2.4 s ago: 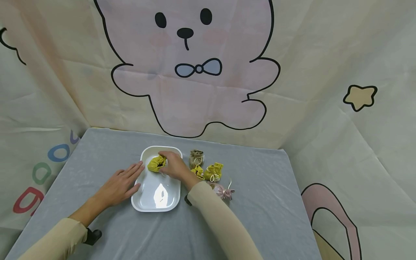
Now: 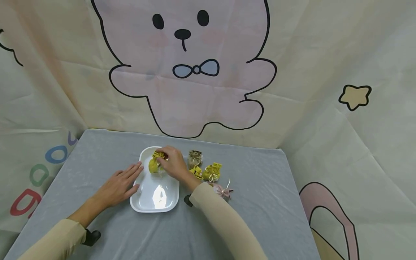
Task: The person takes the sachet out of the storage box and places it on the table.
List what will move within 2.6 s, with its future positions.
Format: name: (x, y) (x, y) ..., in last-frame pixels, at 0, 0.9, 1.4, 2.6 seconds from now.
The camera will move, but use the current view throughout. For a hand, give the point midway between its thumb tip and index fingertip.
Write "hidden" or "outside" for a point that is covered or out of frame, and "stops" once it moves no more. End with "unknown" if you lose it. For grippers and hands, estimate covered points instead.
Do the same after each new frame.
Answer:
yellow drawstring sachet: (156, 162) (170, 151) (190, 142) (212, 154)
right hand: (158, 156) (175, 143) (197, 133) (219, 147)

